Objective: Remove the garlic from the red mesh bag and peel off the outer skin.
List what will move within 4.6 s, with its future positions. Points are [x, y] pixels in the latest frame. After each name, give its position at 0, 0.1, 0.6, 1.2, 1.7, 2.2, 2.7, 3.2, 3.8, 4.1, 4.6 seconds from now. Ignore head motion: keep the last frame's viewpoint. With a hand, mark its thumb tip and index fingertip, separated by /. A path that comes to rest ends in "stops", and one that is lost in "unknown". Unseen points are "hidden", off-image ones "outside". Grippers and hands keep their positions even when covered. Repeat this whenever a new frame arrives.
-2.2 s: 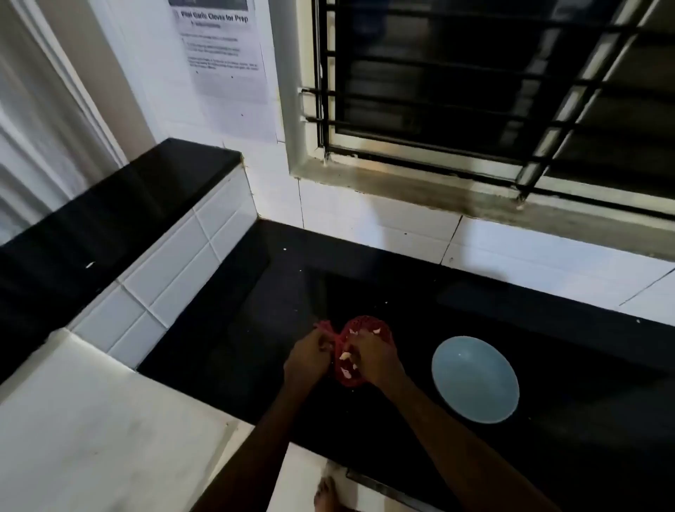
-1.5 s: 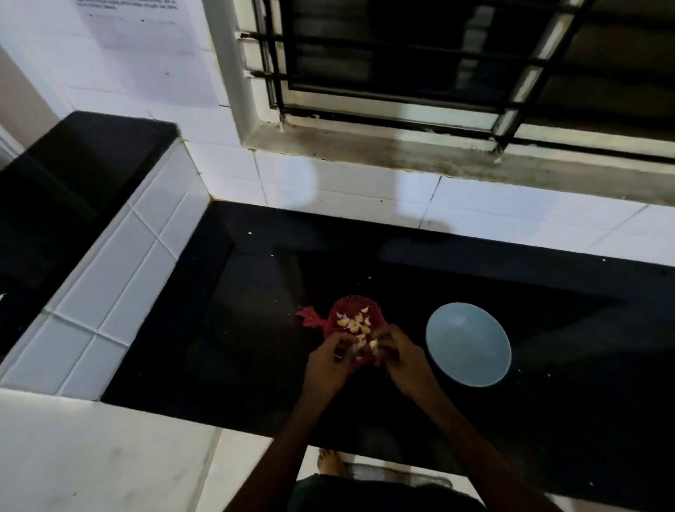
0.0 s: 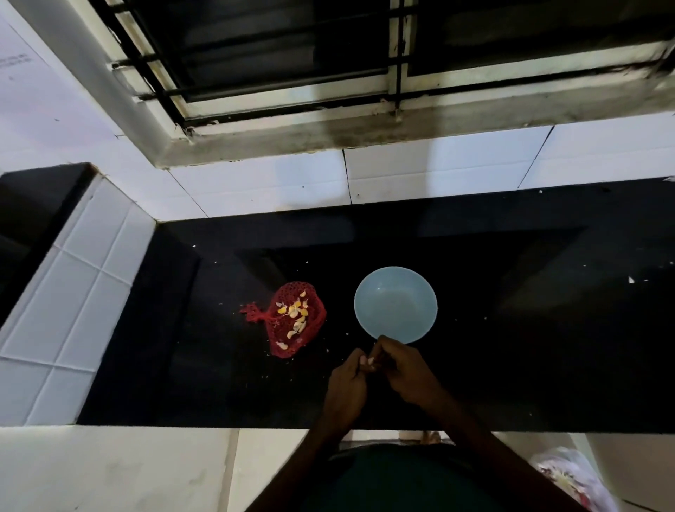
small garlic clove: [369, 361] [362, 361] [339, 355] [329, 349] [340, 353] [345, 350] [338, 343] [322, 331] [306, 328] [343, 358] [356, 365]
left hand: [365, 357]/[369, 374] [355, 361]/[362, 373] [333, 353]/[336, 358] [326, 352]/[327, 353] [341, 357]/[341, 360] [340, 359]/[342, 363] [334, 348]/[345, 359] [306, 336]/[314, 340] [295, 332]/[291, 325] [319, 348]/[319, 342] [338, 366]/[342, 361]
right hand: [367, 361]/[374, 362] [364, 363]/[368, 363] [352, 356]/[348, 355] [340, 349]/[334, 348] [342, 354]/[338, 363] [347, 350]/[343, 362] [339, 346]/[340, 352] [320, 326]/[326, 333] [307, 328]/[316, 327] [350, 364]/[344, 357] [361, 368]/[361, 359]

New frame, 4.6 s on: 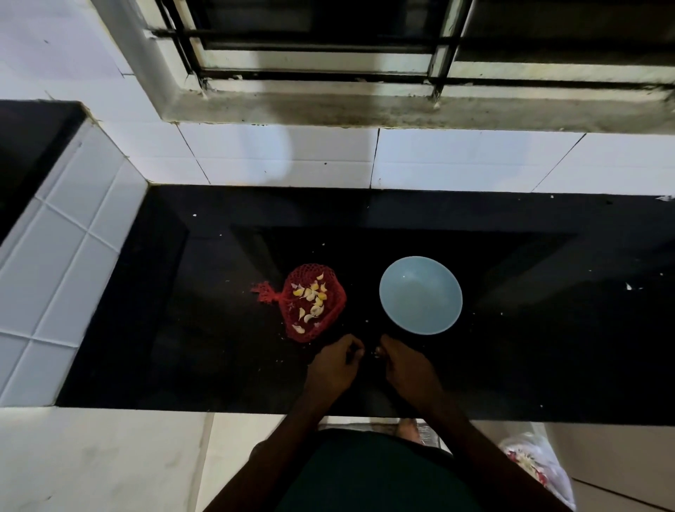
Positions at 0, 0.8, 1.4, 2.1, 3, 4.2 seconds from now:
small garlic clove: [377, 353] hidden hidden [392, 330] [400, 325] [393, 329]
left hand: [360, 353]/[363, 348] [359, 350]/[361, 344] [357, 346]/[360, 344] [385, 335]/[390, 324] [390, 321]/[396, 325] [385, 327]/[384, 324]
right hand: [382, 356]/[381, 347] [384, 366]/[381, 357] [381, 379]/[378, 366] [395, 330]/[386, 337] [405, 322]/[407, 320] [394, 327]/[396, 328]

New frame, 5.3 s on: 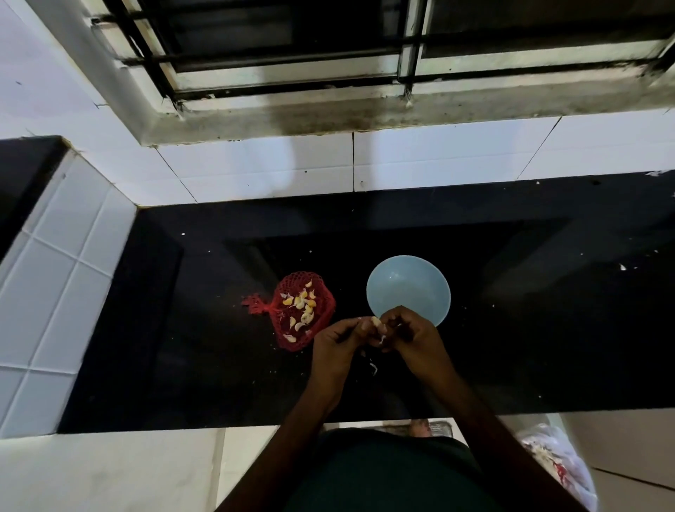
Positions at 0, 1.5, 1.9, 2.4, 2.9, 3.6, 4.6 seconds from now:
small garlic clove: [377, 322] [380, 328] [377, 326] [375, 328] [380, 336] [387, 333] [377, 325]
left hand: [367, 325]/[374, 324] [374, 331]/[380, 333] [371, 326]/[373, 323] [370, 335]/[371, 318] [381, 343]/[378, 333] [378, 331]/[380, 325] [363, 319]/[371, 329]

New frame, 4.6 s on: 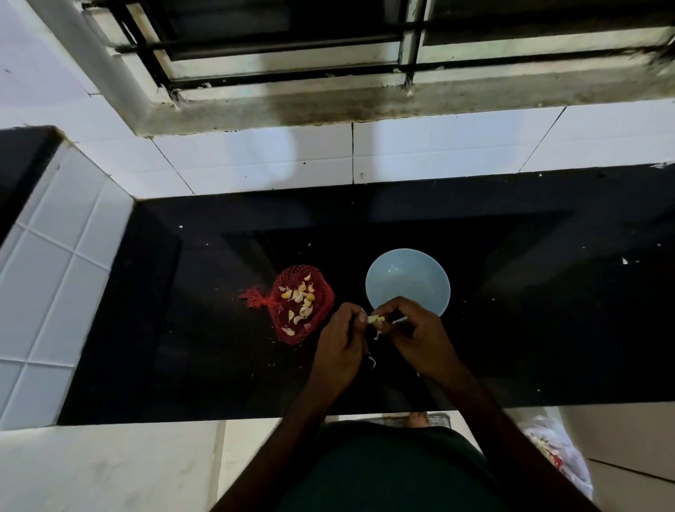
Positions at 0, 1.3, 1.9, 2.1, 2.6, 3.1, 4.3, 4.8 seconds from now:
small garlic clove: [376, 319] [377, 322] [383, 321] [383, 322] [382, 319] [381, 317] [378, 329] [366, 330]
left hand: [362, 313]/[370, 322] [368, 316]/[379, 333] [372, 324]/[382, 318] [372, 322]/[380, 320] [375, 323]/[381, 321] [375, 320]/[382, 321] [365, 333]/[371, 336] [361, 333]/[364, 340]
right hand: [378, 321]/[377, 318] [375, 314]/[379, 325] [386, 311]/[389, 323] [388, 312]/[391, 323] [388, 330]/[383, 312] [385, 326]/[387, 315] [391, 333]/[388, 332] [396, 342]/[398, 343]

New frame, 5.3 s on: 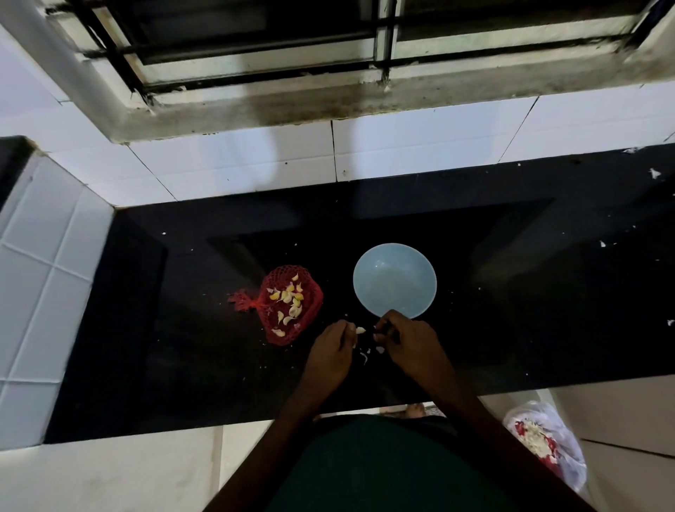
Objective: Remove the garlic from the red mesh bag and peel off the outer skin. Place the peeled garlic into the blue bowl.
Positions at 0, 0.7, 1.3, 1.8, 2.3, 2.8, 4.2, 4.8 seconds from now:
small garlic clove: [360, 330] [365, 331] [359, 331] [370, 339] [396, 298] [397, 307] stops
yellowish garlic clove: [274, 295] [274, 295] [274, 295] [274, 295] [274, 295] [274, 295] [264, 281] [322, 329]
left hand: [350, 325]/[354, 341] [355, 332]/[362, 340] [358, 334]/[357, 335] [367, 343]/[365, 339] [372, 326]/[364, 345] [359, 336]/[367, 326] [255, 327]/[255, 324] [322, 327]/[323, 334]
right hand: [379, 336]/[380, 331] [381, 341]/[378, 342] [405, 345]/[390, 338] [377, 340]/[377, 337] [396, 298]/[404, 300] [404, 288]/[403, 285] [278, 283]/[267, 282] [331, 336]/[326, 334]

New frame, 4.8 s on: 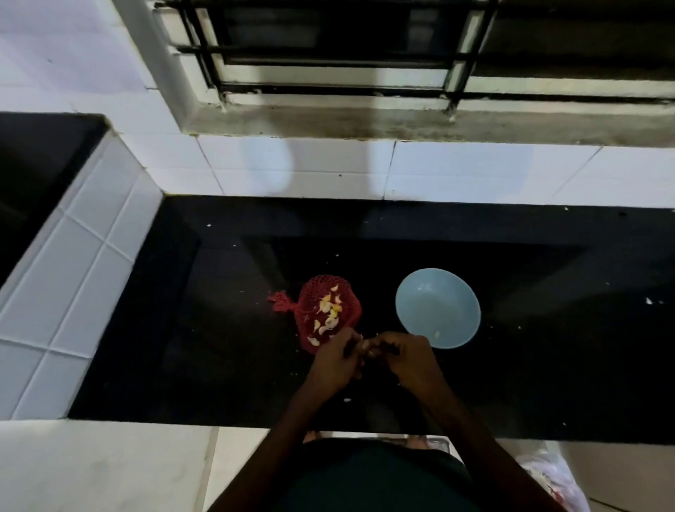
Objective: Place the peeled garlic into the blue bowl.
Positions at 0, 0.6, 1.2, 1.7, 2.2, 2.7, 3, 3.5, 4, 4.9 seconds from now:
yellowish garlic clove: [366, 345] [399, 361] [401, 363] [385, 357] [395, 367] [392, 372] [375, 382] hidden hidden [372, 366]
left hand: [362, 342]/[362, 350] [392, 362]/[391, 359] [395, 363]/[399, 357] [382, 363]/[379, 353] [390, 375]/[385, 356] [383, 380]/[381, 357] [353, 379]/[362, 365] [348, 380]/[358, 367] [345, 375]/[351, 362] [357, 373]/[360, 362]
right hand: [371, 354]/[366, 350] [407, 369]/[403, 368] [408, 366]/[413, 370] [420, 370]/[414, 364] [397, 370]/[390, 362] [391, 370]/[397, 382] [378, 388]/[375, 377] [368, 378]/[372, 373] [379, 370]/[378, 373] [372, 370]/[379, 376]

